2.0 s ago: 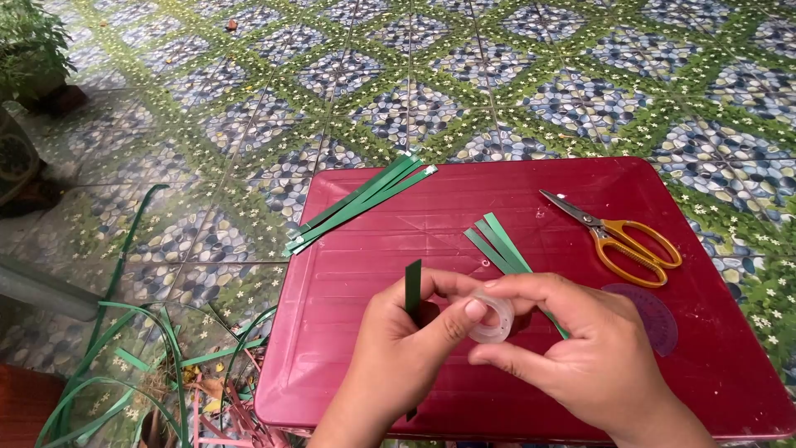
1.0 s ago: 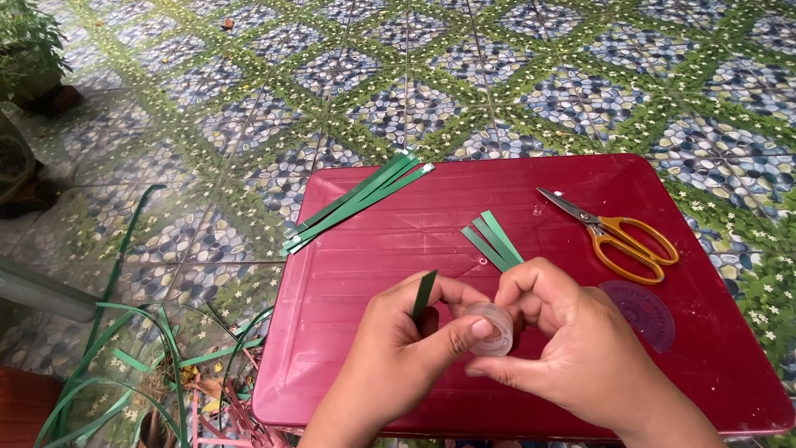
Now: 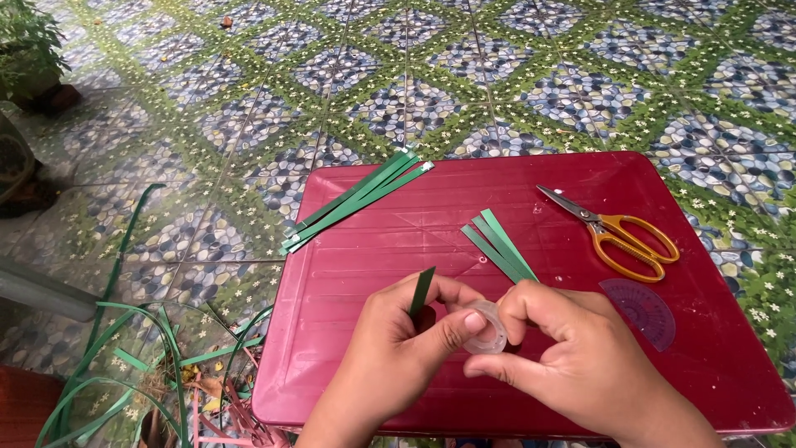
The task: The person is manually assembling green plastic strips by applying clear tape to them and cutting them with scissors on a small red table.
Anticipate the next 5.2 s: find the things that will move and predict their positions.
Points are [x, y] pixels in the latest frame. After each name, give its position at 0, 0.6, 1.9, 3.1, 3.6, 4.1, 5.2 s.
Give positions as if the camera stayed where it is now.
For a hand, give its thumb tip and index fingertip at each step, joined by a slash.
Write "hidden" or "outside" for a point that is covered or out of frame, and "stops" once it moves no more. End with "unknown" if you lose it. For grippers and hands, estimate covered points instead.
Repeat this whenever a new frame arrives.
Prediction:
clear tape roll: [485, 329] [487, 332] [491, 337] [489, 330] [486, 305] [492, 288] [489, 290]
green plastic strip: [412, 324] [414, 326] [417, 329] [416, 327] [411, 332] [401, 333] [408, 343]
left hand: [486, 316]/[484, 315] [489, 318]/[486, 320] [490, 323]/[488, 319] [487, 319]/[481, 319] [471, 302]/[473, 284] [467, 294]/[463, 293] [449, 290]/[459, 297]
right hand: [466, 368]/[524, 346] [471, 371]/[517, 336] [470, 382]/[502, 325] [468, 373]/[498, 321] [471, 337]/[481, 288] [493, 296]/[491, 273] [500, 296]/[489, 279]

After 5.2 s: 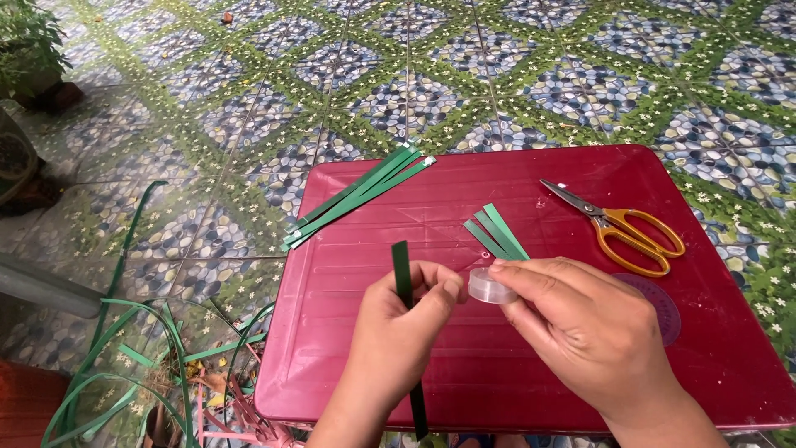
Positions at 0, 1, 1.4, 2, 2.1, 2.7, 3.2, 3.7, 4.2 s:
clear tape roll: [493, 285] [492, 299] [495, 298] [500, 280] stops
green plastic strip: [410, 339] [424, 343] [422, 344] [418, 345] [428, 345] [474, 356] stops
left hand: [452, 285]/[462, 292] [466, 294]/[456, 313] [462, 292]/[450, 313] [405, 260]/[433, 277] [419, 262]/[441, 285] [472, 288]/[472, 260] [473, 286]/[482, 267] [472, 283]/[479, 270] [470, 280]/[478, 274]
right hand: [504, 291]/[493, 274] [487, 308]/[482, 283] [489, 301]/[487, 283] [514, 287]/[504, 268] [512, 285]/[505, 268] [517, 282]/[513, 265] [517, 281]/[510, 267] [514, 276]/[509, 267] [512, 276]/[507, 269]

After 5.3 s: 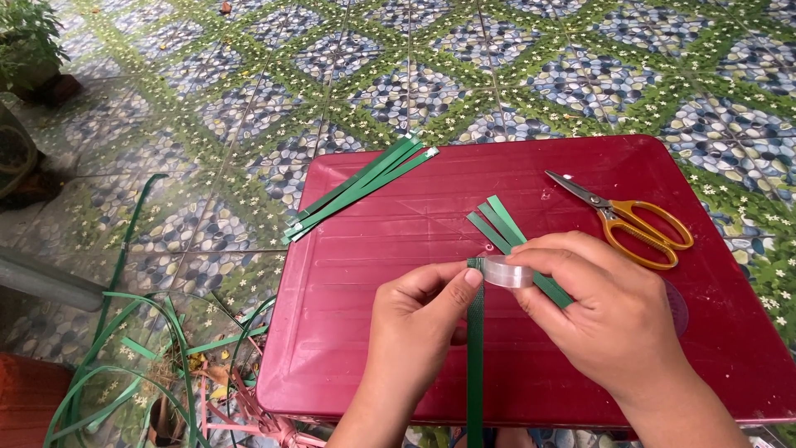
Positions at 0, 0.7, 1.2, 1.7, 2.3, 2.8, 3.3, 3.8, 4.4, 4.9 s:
clear tape roll: [506, 273] [505, 274] [505, 275] [503, 276] [497, 276] [491, 280] [503, 269] [499, 271] [505, 271] [512, 271]
green plastic strip: [475, 357] [471, 359] [469, 359] [465, 359] [459, 358] [452, 359] [462, 358] [457, 359] [457, 354] [458, 350]
left hand: [476, 274]/[483, 271] [473, 274]/[482, 277] [471, 276]/[475, 275] [470, 274]/[472, 281] [462, 268]/[464, 283] [460, 264]/[462, 277] [483, 290]/[484, 258] [475, 282]/[493, 266] [472, 278]/[485, 266] [470, 277]/[480, 263]
right hand: [519, 272]/[511, 261] [515, 274]/[509, 264] [513, 274]/[507, 263] [513, 276]/[507, 262] [504, 280]/[501, 266] [495, 286]/[495, 269] [510, 274]/[510, 259] [501, 282]/[503, 262] [513, 275]/[513, 263] [521, 272]/[516, 263]

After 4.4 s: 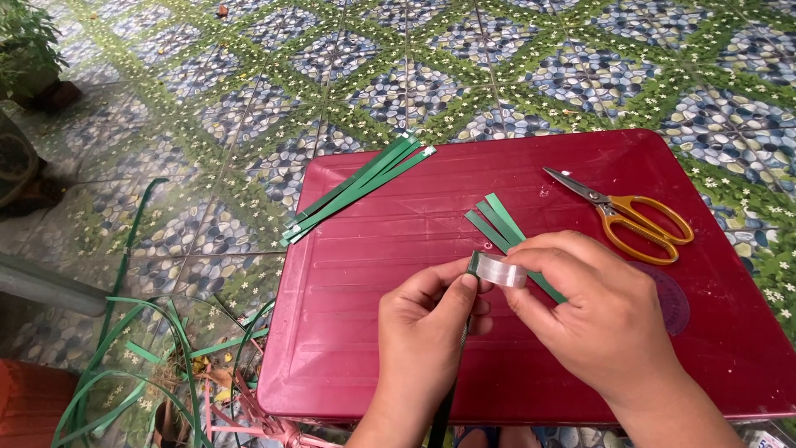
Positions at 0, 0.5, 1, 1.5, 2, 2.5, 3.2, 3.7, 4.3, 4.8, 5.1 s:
left hand: [469, 278]/[482, 265] [467, 276]/[477, 262] [468, 277]/[481, 263] [468, 277]/[479, 265] [468, 279]/[479, 265] [490, 283]/[479, 248] [471, 277]/[486, 257] stops
right hand: [509, 273]/[509, 262] [517, 270]/[512, 261] [524, 267]/[519, 258] [522, 266]/[520, 257] [524, 265]/[521, 257] [523, 264]/[523, 257] [523, 265]/[515, 255] [529, 262]/[521, 258] stops

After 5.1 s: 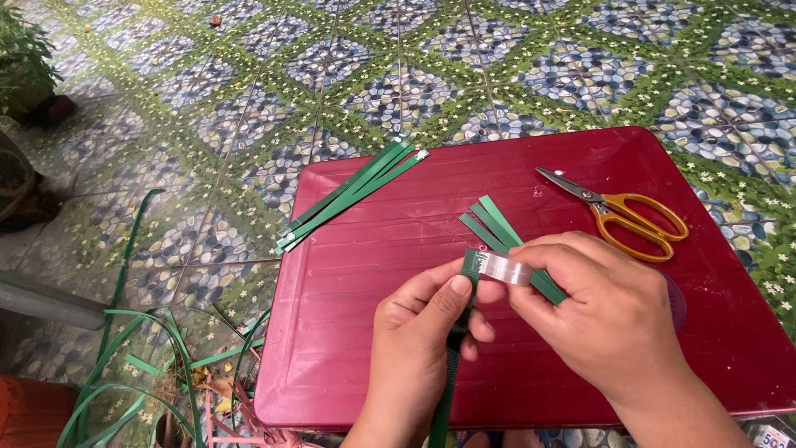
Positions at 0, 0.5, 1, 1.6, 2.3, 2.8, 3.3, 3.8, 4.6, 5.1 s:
clear tape roll: [506, 269] [501, 272] [490, 272] [499, 272] [500, 271] [479, 282] [488, 273] [487, 275] stops
green plastic strip: [454, 351] [450, 352] [447, 352] [446, 352] [443, 349] [433, 353] [438, 351] stops
left hand: [465, 281]/[480, 260] [476, 285]/[466, 257] [458, 280]/[472, 268] [457, 279]/[471, 269] [459, 279]/[473, 272] [445, 268]/[452, 291] [468, 283]/[468, 263] [455, 280]/[468, 265] [456, 280]/[467, 272] [454, 280]/[464, 278]
right hand: [517, 262]/[513, 261] [510, 271]/[508, 267] [500, 275]/[494, 264] [512, 270]/[506, 264] [510, 270]/[505, 264] [486, 282]/[486, 277] [496, 277]/[494, 270] [496, 275]/[494, 269] [500, 269]/[501, 266] [502, 271]/[500, 269]

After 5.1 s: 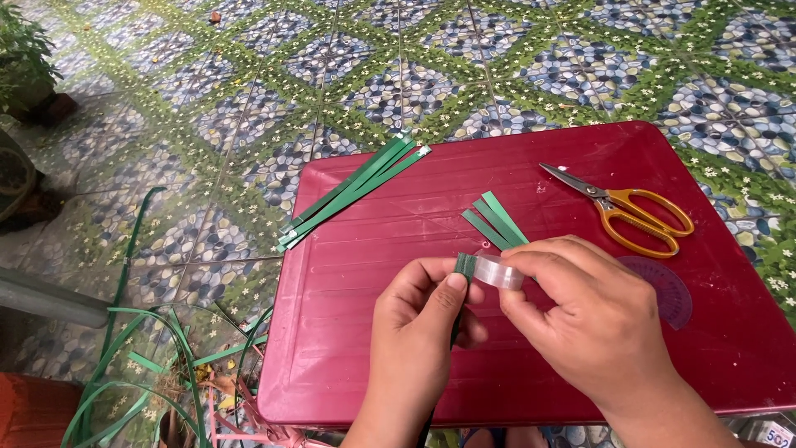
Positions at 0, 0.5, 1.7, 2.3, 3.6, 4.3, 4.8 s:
clear tape roll: [499, 273] [484, 282] [452, 346] [437, 341] [442, 347] [442, 343] [443, 335]
green plastic strip: [445, 348] [428, 343] [353, 353] [343, 349] [353, 348] stops
yellow-handled scissors: [617, 204] [617, 204] [619, 204] [563, 314] [540, 322] [547, 324] [620, 213]
left hand: [459, 276]/[468, 274] [463, 269]/[458, 287] [452, 357]/[439, 346] [435, 350]/[426, 341] [446, 361]/[434, 344] [446, 358]/[414, 349] [447, 347]/[417, 348]
right hand: [508, 267]/[505, 265] [489, 281]/[490, 274] [631, 219]/[646, 203] [573, 344]/[566, 322] [557, 341]/[547, 326] [562, 343]/[563, 335] [621, 226]/[645, 214]

